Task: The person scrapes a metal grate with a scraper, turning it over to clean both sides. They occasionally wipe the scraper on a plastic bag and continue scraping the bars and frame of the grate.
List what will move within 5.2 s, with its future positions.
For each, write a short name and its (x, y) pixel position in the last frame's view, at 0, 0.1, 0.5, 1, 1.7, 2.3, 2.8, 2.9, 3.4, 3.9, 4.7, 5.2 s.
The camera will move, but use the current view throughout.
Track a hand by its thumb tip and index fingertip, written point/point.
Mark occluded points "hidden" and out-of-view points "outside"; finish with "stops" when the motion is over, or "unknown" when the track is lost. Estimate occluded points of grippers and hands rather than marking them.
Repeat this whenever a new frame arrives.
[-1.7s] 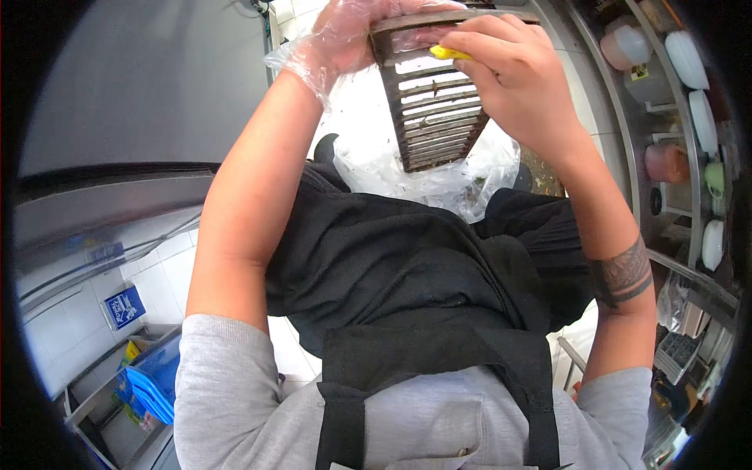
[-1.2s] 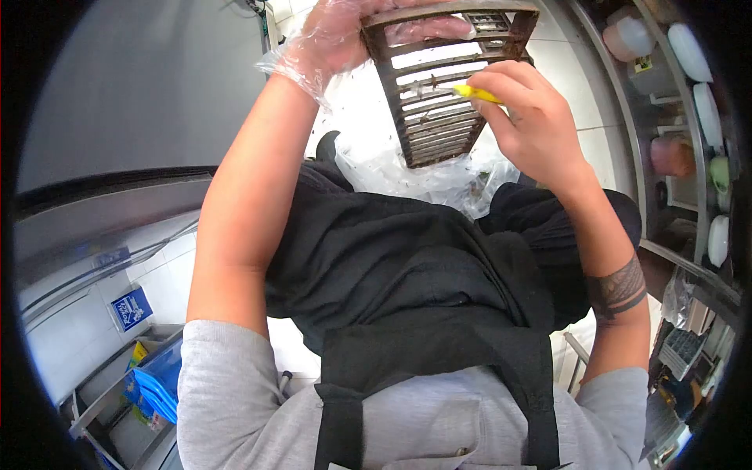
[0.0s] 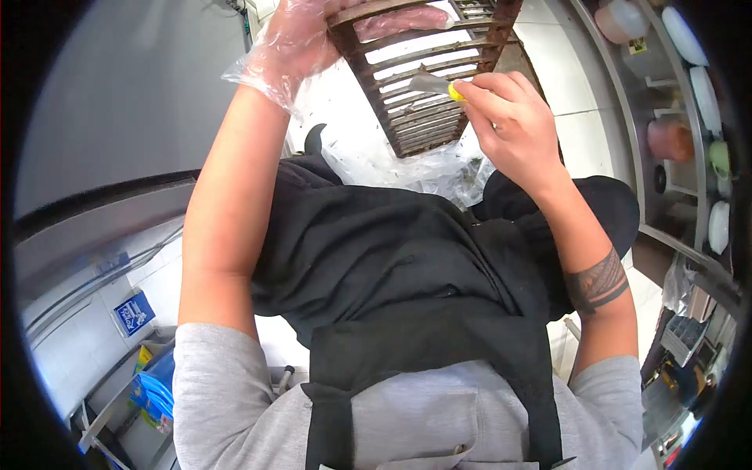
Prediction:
rusty metal grate: (423, 73) (426, 72) (426, 76) (418, 76) (404, 65) (436, 48) (429, 50) (430, 51) (434, 55) (434, 49) (411, 57) (421, 76)
yellow-handled scraper: (454, 89) (449, 86) (481, 88) (425, 63) (386, 45) (373, 67) (369, 68) (369, 66) (357, 57) (364, 55) (437, 48) (462, 51)
left hand: outside/(432, 0) outside outside/(437, 3) outside outside outside outside outside outside outside outside outside
right hand: (473, 102)/(463, 90) (470, 95)/(458, 83) (493, 100)/(488, 81) (431, 79)/(434, 60) (393, 56)/(395, 41) (375, 65)/(362, 73) (368, 64)/(351, 77) (365, 68)/(353, 74) (354, 56)/(340, 60) (369, 52)/(349, 61) (439, 42)/(422, 50) (466, 42)/(448, 54)

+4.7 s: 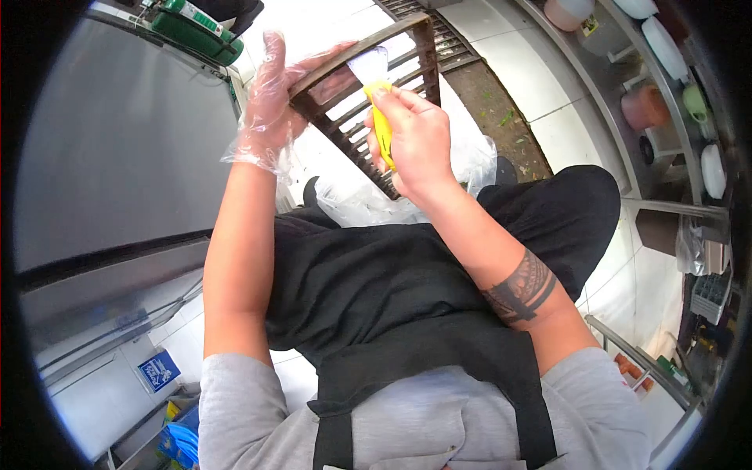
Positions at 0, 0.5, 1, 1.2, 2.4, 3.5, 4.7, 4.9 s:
rusty metal grate: (362, 108) (371, 123) (342, 118) (332, 119) (336, 116) (332, 133) stops
yellow-handled scraper: (378, 96) (398, 94) (464, 114) (433, 107) (430, 87) (405, 112) (366, 137) (380, 135)
left hand: (260, 30)/(349, 48) (329, 52)/(354, 56) (327, 90)/(335, 56) (329, 91)/(332, 56) (323, 66)/(323, 51) (329, 62)/(309, 81) (329, 53)/(319, 66) (328, 56)/(317, 66)
right hand: (378, 91)/(368, 101) (398, 86)/(389, 99) (469, 123)/(466, 104) (453, 123)/(437, 96) (441, 104)/(437, 78) (415, 125)/(402, 107) (379, 145)/(370, 125) (384, 147)/(386, 139)

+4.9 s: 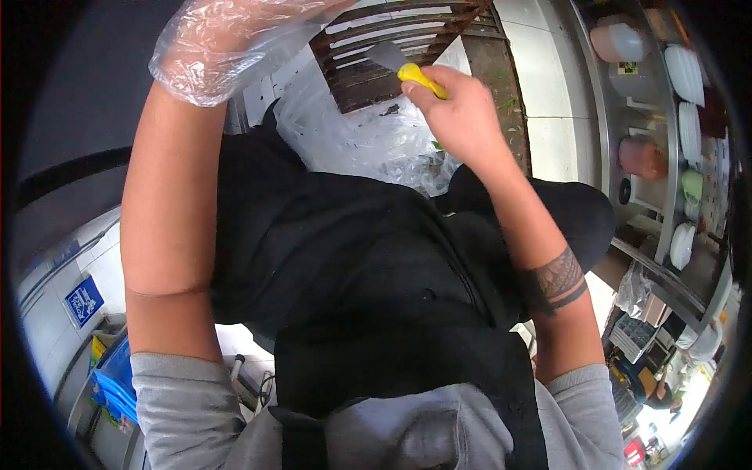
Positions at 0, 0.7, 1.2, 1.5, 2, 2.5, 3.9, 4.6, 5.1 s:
rusty metal grate: (382, 38) (355, 40) (359, 32) (348, 39) (360, 30) (351, 39) (353, 35) (352, 33) (345, 29)
yellow-handled scraper: (409, 73) (325, 109) (322, 118) (326, 101) (343, 84) (372, 18) (394, 97) (360, 120) (364, 123)
right hand: (410, 89)/(412, 80) (323, 116)/(327, 142) (317, 128)/(316, 143) (322, 107)/(321, 126) (346, 89)/(343, 114) (367, 22)/(362, 46) (384, 102)/(383, 118) (363, 126)/(365, 117) (368, 130)/(367, 121)

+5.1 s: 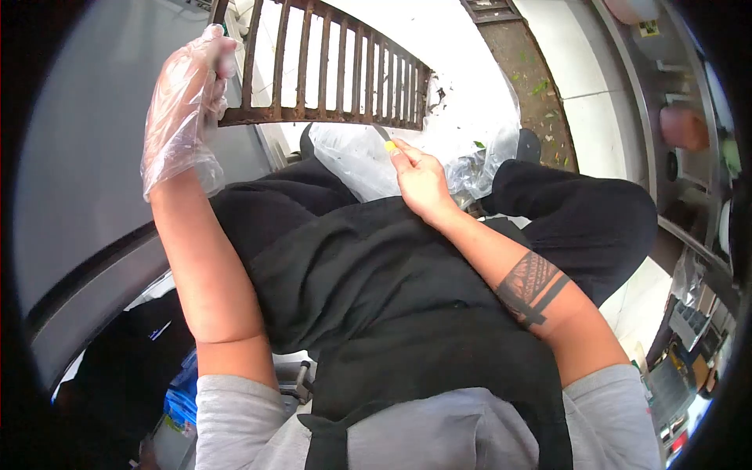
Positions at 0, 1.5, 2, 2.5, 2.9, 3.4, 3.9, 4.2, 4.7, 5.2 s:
rusty metal grate: (338, 68) (341, 60) (338, 65) (339, 62) (325, 34) (314, 34) (334, 66) (353, 63) (332, 58) (308, 58)
yellow-handled scraper: (390, 145) (383, 109) (382, 65) (405, 61) (409, 42) (423, 25) (459, 127) (391, 130) (384, 127) (390, 87)
left hand: (220, 28)/(234, 49) (220, 28)/(231, 56) (218, 40)/(231, 67) (224, 29)/(231, 61) (237, 18)/(244, 46) (239, 16)/(244, 45) (235, 18)/(239, 49) (239, 19)/(247, 46) (218, 49)/(231, 68) (210, 50)/(223, 79)
right hand: (394, 152)/(394, 141) (386, 104)/(386, 102) (384, 68)/(382, 72) (411, 62)/(410, 58) (406, 42)/(416, 43) (415, 22)/(438, 30) (456, 126)/(455, 131) (399, 135)/(401, 122) (389, 129)/(388, 115) (389, 92)/(389, 84)

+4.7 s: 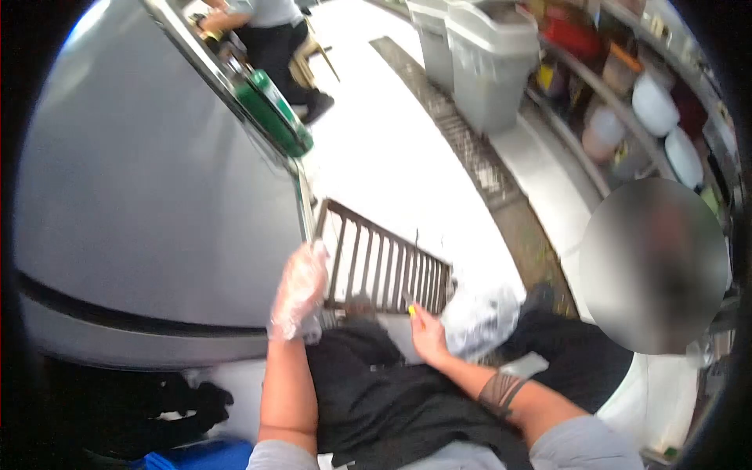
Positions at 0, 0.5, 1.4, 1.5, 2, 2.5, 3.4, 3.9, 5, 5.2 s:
yellow-handled scraper: (412, 309) (418, 279) (414, 259) (411, 291) (417, 271) (417, 282) (414, 310) (404, 271) (410, 301) (421, 280)
left hand: (321, 247)/(322, 257) (319, 249)/(321, 266) (326, 248)/(328, 245) (325, 233)/(324, 249) (328, 233)/(328, 251) (326, 235)/(326, 249) (323, 235)/(325, 248) (326, 234)/(325, 249) (329, 230)/(331, 243) (331, 231)/(333, 243)
right hand: (416, 311)/(416, 300) (418, 284)/(418, 276) (415, 266)/(415, 260) (415, 292)/(417, 284) (418, 276)/(418, 268) (419, 286)/(417, 281) (420, 316)/(415, 302) (413, 272)/(406, 264) (420, 301)/(419, 299) (428, 284)/(430, 282)

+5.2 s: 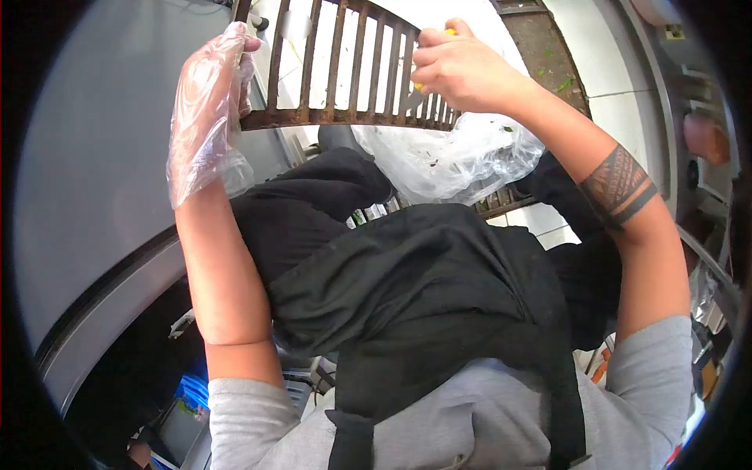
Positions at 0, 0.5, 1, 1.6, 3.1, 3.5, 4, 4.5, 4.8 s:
rusty metal grate: (353, 63) (338, 68) (331, 79) (330, 91) (373, 47) (412, 66) (416, 61) (423, 67) (468, 53)
yellow-handled scraper: (418, 86) (397, 88) (402, 76) (402, 97) (418, 126) (406, 128) (475, 119) (521, 67) (585, 48)
left hand: (243, 28)/(256, 48) (254, 18)/(273, 35) (259, 18)/(272, 43) (262, 10)/(273, 45) (275, 5)/(281, 23) (270, 7)/(282, 20) (272, 8)/(288, 15) outside/(290, 23) outside
right hand: (429, 92)/(432, 89) (423, 94)/(424, 88) (411, 81)/(425, 73) (410, 106)/(422, 94) (423, 135)/(436, 136) (410, 136)/(412, 139) (475, 130)/(478, 126) (539, 82)/(535, 73) (599, 85)/(594, 57)

